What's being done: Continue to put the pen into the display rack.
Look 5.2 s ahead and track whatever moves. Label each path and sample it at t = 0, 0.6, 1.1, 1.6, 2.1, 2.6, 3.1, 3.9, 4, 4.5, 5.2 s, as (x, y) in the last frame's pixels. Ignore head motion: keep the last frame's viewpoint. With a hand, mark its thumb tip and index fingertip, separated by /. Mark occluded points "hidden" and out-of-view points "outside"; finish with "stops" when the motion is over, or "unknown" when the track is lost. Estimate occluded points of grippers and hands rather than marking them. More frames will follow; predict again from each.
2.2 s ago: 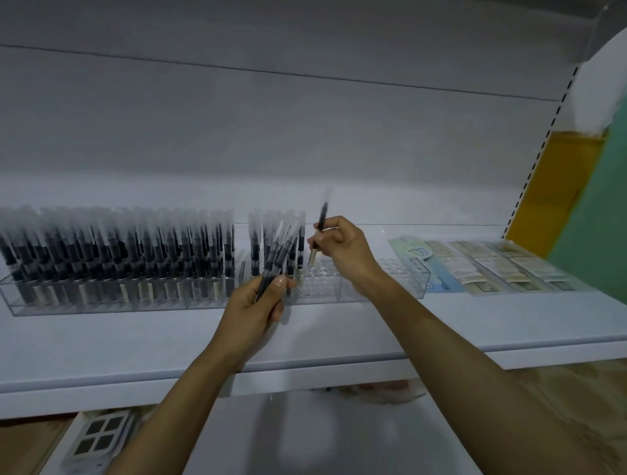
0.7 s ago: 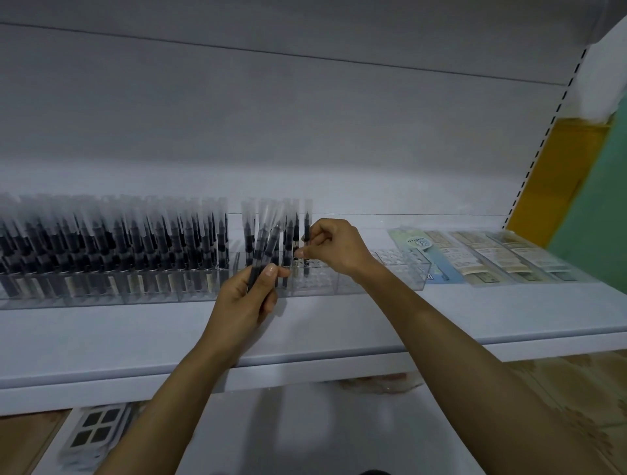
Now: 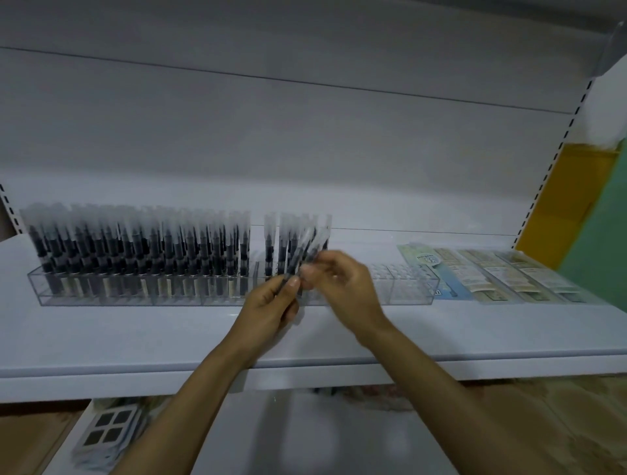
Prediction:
black pen with clear cap: hidden (359, 240) (323, 249) (316, 251) hidden hidden hidden hidden hidden hidden hidden
black pen with clear cap: hidden (298, 266) (295, 266) (293, 263) (306, 274) (306, 283) (359, 237) (326, 255) (324, 253) hidden hidden
left hand: (296, 276)/(309, 291) (287, 272)/(308, 280) (282, 269)/(305, 283) (277, 270)/(302, 286) (296, 276)/(313, 297) (307, 295)/(304, 297) (316, 310)/(304, 287) (313, 310)/(300, 284) (313, 309)/(301, 282) outside/(265, 423) outside
right hand: (305, 268)/(305, 264) (352, 242)/(366, 229) (317, 247)/(321, 244) (316, 255)/(321, 250) (307, 275)/(308, 280) (311, 283)/(313, 283) (364, 234)/(368, 230) (325, 251)/(333, 246) (322, 255)/(334, 246) (281, 470)/(288, 457) outside

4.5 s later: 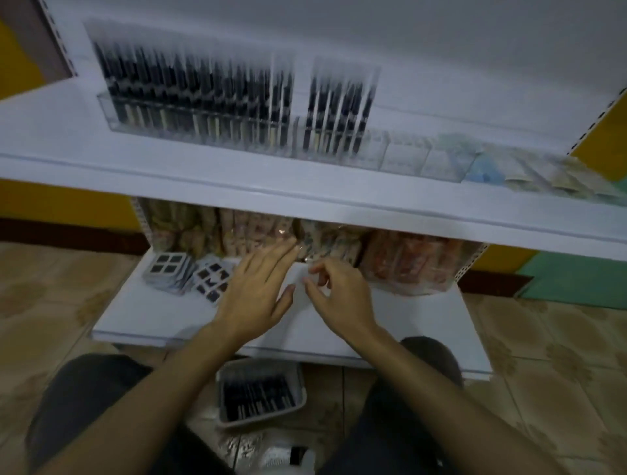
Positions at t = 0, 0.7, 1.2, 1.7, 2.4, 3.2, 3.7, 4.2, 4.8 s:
white plastic basket of pens: (261, 392) (261, 392) (253, 388) (261, 411) stops
bunch of black pens: hidden hidden hidden hidden (271, 408) (272, 408) (267, 407) (262, 398) (333, 220)
left hand: (293, 282)/(293, 248) (241, 385)/(230, 359) (254, 410)/(251, 409) (254, 415)/(247, 420) (275, 409)/(258, 414) (277, 401)/(276, 405) (270, 402)/(273, 399) (267, 393)/(273, 398) (346, 280)/(349, 267)
right hand: (303, 277)/(309, 272) (289, 384)/(295, 366) (291, 398)/(286, 397) (291, 417)/(289, 414) (282, 407)/(280, 406) (280, 405)/(281, 412) (275, 404)/(275, 414) (262, 376)/(264, 391) (304, 216)/(299, 222)

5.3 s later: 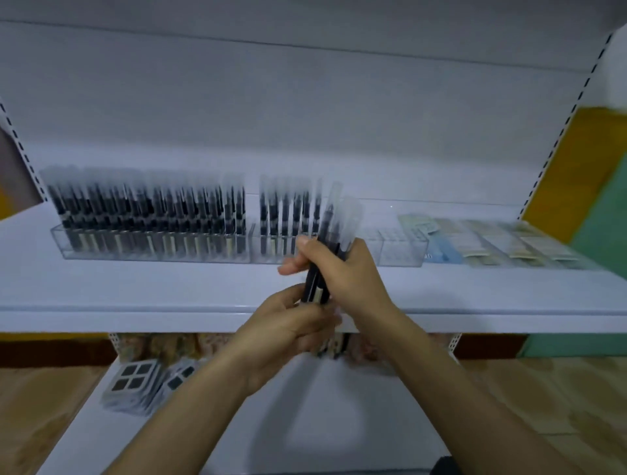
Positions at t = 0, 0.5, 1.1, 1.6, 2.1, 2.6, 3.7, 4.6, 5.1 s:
bunch of black pens: (328, 250) (304, 212) (297, 216) (292, 211) (287, 213) (272, 209) (275, 217) (270, 213) (268, 212)
black pen with clear cap: hidden hidden (342, 189) (344, 195) (315, 212) (318, 210) hidden hidden hidden
black pen with clear cap: hidden hidden hidden hidden hidden hidden (296, 217) (322, 212) (318, 214)
left hand: (333, 307)/(343, 290) (317, 230)/(321, 242) (302, 232)/(315, 245) (297, 226)/(312, 240) (295, 225)/(307, 241) (277, 224)/(286, 247) (283, 232)/(296, 240) (275, 228)/(287, 236) (273, 226)/(286, 234)
right hand: (300, 236)/(290, 262) (312, 216)/(313, 228) (344, 186)/(345, 179) (348, 190)/(347, 184) (307, 205)/(316, 201) (301, 217)/(311, 209) (292, 218)/(293, 228) (324, 213)/(326, 199) (317, 221)/(319, 210)

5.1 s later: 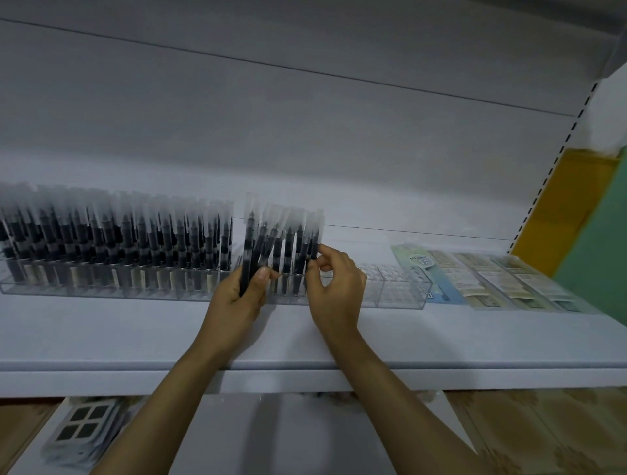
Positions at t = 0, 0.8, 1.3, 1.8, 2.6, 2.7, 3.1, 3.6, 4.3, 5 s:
bunch of black pens: (259, 249) (283, 252) (287, 259) (279, 257) (277, 254) (278, 254) (282, 253) (288, 263) hidden hidden
black pen with clear cap: hidden hidden (348, 239) (339, 230) (323, 247) (325, 247) (325, 245) hidden hidden hidden
black pen with clear cap: hidden hidden hidden hidden hidden hidden hidden hidden (368, 220) (330, 250)
left hand: (264, 266)/(278, 275) (272, 268)/(287, 293) (284, 279)/(289, 301) (274, 272)/(284, 294) (273, 273)/(283, 293) (274, 273)/(284, 293) (270, 272)/(284, 296) (265, 269)/(280, 307) (274, 279)/(283, 307) (273, 276)/(286, 299)
right hand: (313, 260)/(315, 246) (335, 253)/(324, 248) (347, 230)/(339, 238) (335, 231)/(335, 235) (315, 252)/(327, 254) (316, 252)/(328, 255) (321, 248)/(324, 240) (318, 250)/(322, 247) (371, 219)/(367, 210) (325, 252)/(334, 248)

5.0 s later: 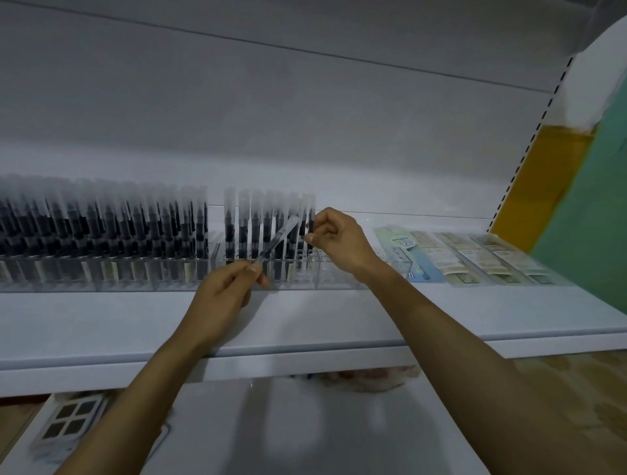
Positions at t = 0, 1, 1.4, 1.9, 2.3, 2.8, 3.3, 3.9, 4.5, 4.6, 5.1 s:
black pen with clear cap: (270, 248) (284, 252) (316, 232) (313, 209) (308, 209) (307, 227) (306, 235) hidden hidden hidden hidden
left hand: (251, 261)/(266, 284) (271, 271)/(283, 283) (291, 292)/(289, 274) (293, 296)/(279, 259) (294, 298)/(278, 256) (295, 299)/(279, 257) (296, 300)/(279, 260) (278, 315)/(261, 266) outside outside outside
right hand: (305, 236)/(314, 231) (271, 262)/(273, 257) (318, 227)/(323, 214) (317, 203)/(318, 191) (313, 200)/(312, 188) (310, 220)/(311, 210) (311, 228)/(311, 220) (320, 320)/(323, 309) outside outside outside

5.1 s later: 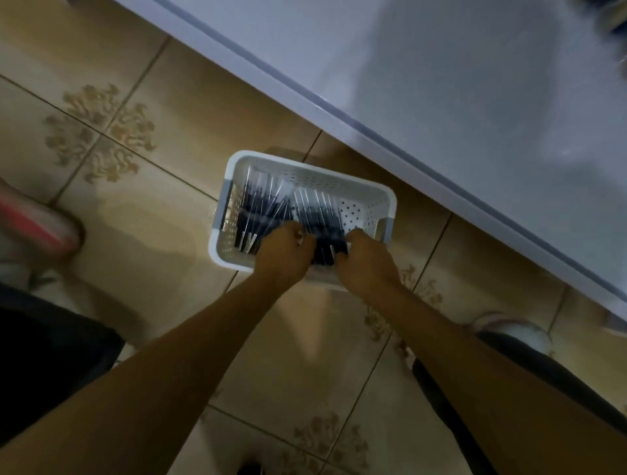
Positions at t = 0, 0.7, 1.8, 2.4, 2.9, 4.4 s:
left hand: (308, 233)/(303, 245) (330, 234)/(319, 241) unknown
right hand: (339, 250)/(343, 246) (329, 255)/(320, 241) unknown

